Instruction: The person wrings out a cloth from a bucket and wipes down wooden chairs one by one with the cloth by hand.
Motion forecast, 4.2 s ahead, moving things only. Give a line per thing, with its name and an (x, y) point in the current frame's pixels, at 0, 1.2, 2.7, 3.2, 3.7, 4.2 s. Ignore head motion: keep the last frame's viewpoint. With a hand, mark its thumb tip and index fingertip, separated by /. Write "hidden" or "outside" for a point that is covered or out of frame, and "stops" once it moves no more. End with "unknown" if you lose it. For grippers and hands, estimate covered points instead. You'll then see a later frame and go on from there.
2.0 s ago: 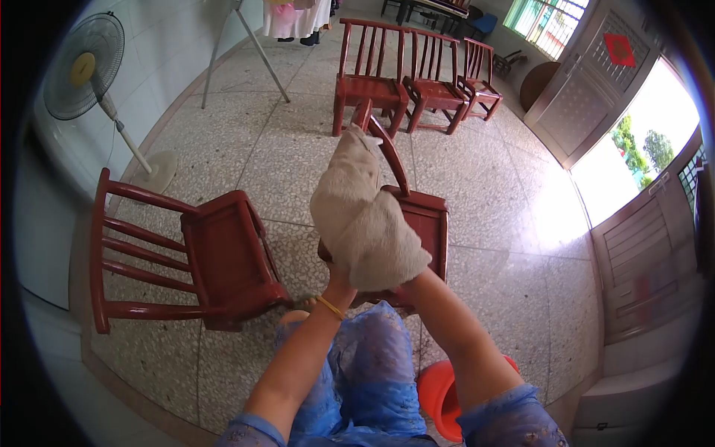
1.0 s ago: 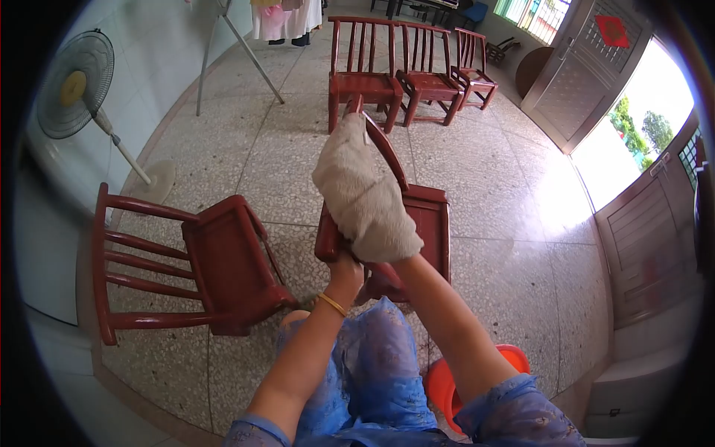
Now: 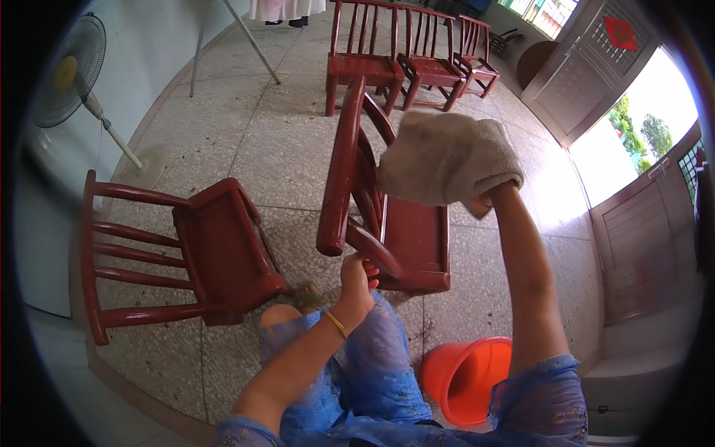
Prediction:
beige cleaning cloth: (449, 160) (466, 253) (489, 162) (439, 255) (439, 241) (437, 238)
left hand: (365, 252)/(367, 255) (460, 272)/(448, 245) (446, 83)/(442, 66) (388, 272)/(387, 253) (397, 199)/(396, 191) (438, 297)/(440, 282)
right hand: (447, 150)/(448, 138) (496, 227)/(490, 230) (560, 131)/(550, 137) (473, 296)/(472, 276) (481, 233)/(480, 223) (461, 252)/(450, 263)

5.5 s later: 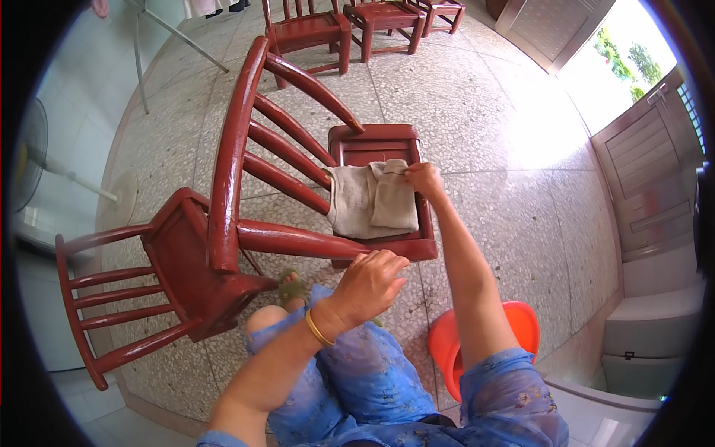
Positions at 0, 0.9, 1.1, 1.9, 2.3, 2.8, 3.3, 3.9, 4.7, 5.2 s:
beige cleaning cloth: (372, 200) (379, 192) (379, 191) (366, 174) (153, 193) (196, 79) (179, 105) (187, 92) (256, 207) (272, 270)
left hand: (404, 283)/(407, 264) (410, 277)/(414, 262) (414, 275)/(419, 260) (301, 282)/(307, 271) (200, 226)/(217, 204) (199, 236)/(211, 199) (195, 230)/(214, 201) (201, 243)/(207, 206) (219, 264)/(225, 239) (206, 226)/(233, 209)
right hand: (407, 174)/(410, 170) (409, 181)/(420, 165) (392, 191)/(401, 169) (372, 174)/(374, 158) (203, 261)/(184, 186) (215, 95)/(219, 81) (208, 129)/(209, 111) (207, 109)/(213, 92) (260, 160)/(273, 147) (240, 294)/(248, 259)

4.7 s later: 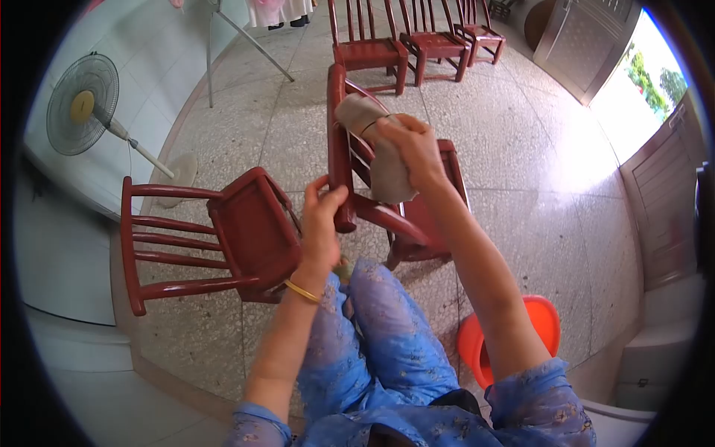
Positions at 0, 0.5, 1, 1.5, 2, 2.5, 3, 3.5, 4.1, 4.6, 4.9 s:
beige cleaning cloth: (378, 148) (382, 169) (422, 237) (383, 194) (425, 241) (391, 192) (422, 244) (430, 259) (402, 245) (427, 259) (419, 253)
left hand: (336, 186)/(337, 176) (326, 164)/(342, 161) (343, 164)/(337, 157) (331, 161)/(332, 157) (346, 165)/(334, 158) (344, 163)/(333, 156) (354, 182)/(337, 161) (375, 209)/(345, 172) (368, 208)/(343, 183) (356, 196)/(349, 187) (346, 192)/(345, 185)
right hand: (380, 125)/(382, 123) (357, 198)/(367, 178) (429, 226)/(430, 224) (371, 205)/(380, 189) (433, 229)/(433, 226) (372, 197)/(379, 188) (424, 220)/(420, 222) (436, 238)/(433, 238) (399, 223)/(397, 225) (441, 245)/(439, 248) (426, 241)/(429, 244)

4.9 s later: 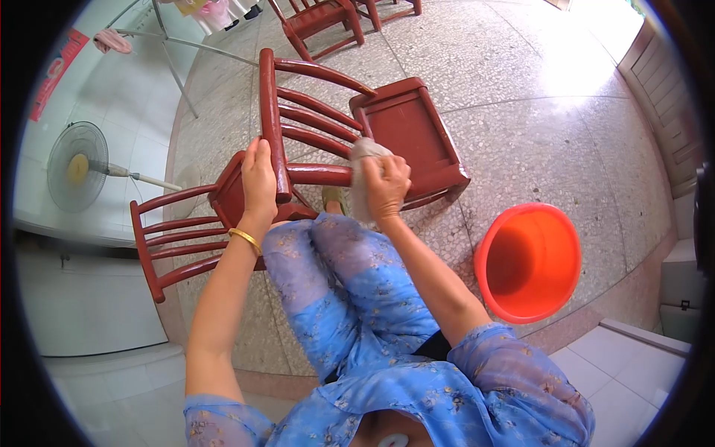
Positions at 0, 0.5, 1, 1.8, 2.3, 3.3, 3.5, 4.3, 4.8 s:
beige cleaning cloth: (365, 177) (361, 171) (375, 170) (368, 161) (341, 152) (312, 150) (352, 155) (313, 150) (384, 170)
right hand: (367, 162)/(375, 166) (371, 171)/(377, 165) (383, 144)/(383, 147) (349, 152)/(353, 138) (323, 142)/(323, 123) (293, 138)/(295, 116) (334, 148)/(335, 128) (291, 135)/(294, 114) (368, 158)/(374, 151)

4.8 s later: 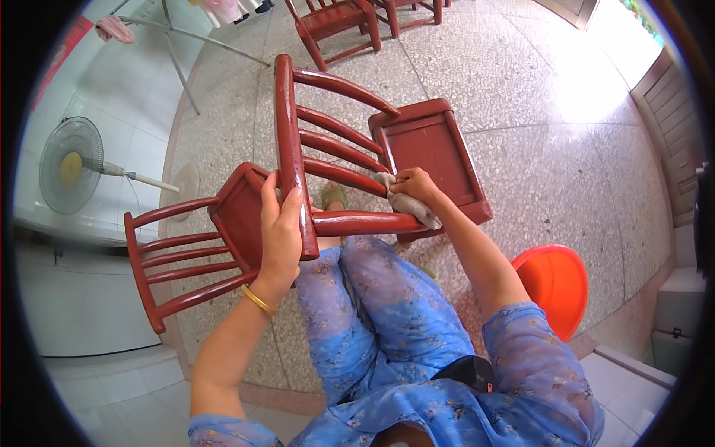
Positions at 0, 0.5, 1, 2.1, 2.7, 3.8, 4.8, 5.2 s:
beige cleaning cloth: (408, 203) (323, 161) (394, 183) (394, 183) (372, 169) (388, 179) (383, 158) (338, 137)
right hand: (391, 190)/(397, 180) (309, 145)/(309, 121) (383, 168)/(386, 158) (383, 161)/(384, 153) (361, 148)/(363, 138) (379, 157)/(381, 152) (373, 138)/(376, 134) (322, 114)/(324, 107)

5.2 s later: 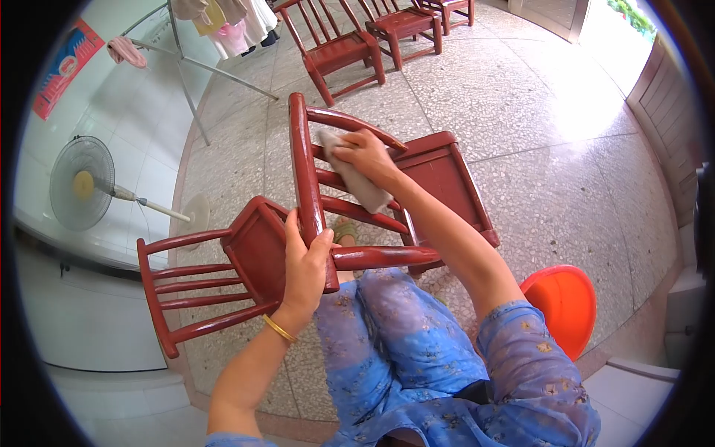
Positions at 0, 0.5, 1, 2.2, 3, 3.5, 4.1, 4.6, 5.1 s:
beige cleaning cloth: (353, 175) (396, 195) (353, 175) (365, 176) (315, 129) (398, 153) (328, 127) (398, 156) (317, 146)
right hand: (338, 153)/(339, 146) (385, 175)/(387, 174) (336, 151)/(339, 144) (352, 154)/(356, 155) (295, 104)/(300, 96) (396, 128)/(401, 132) (309, 103)/(318, 105) (399, 129)/(402, 134) (286, 145)/(288, 133)

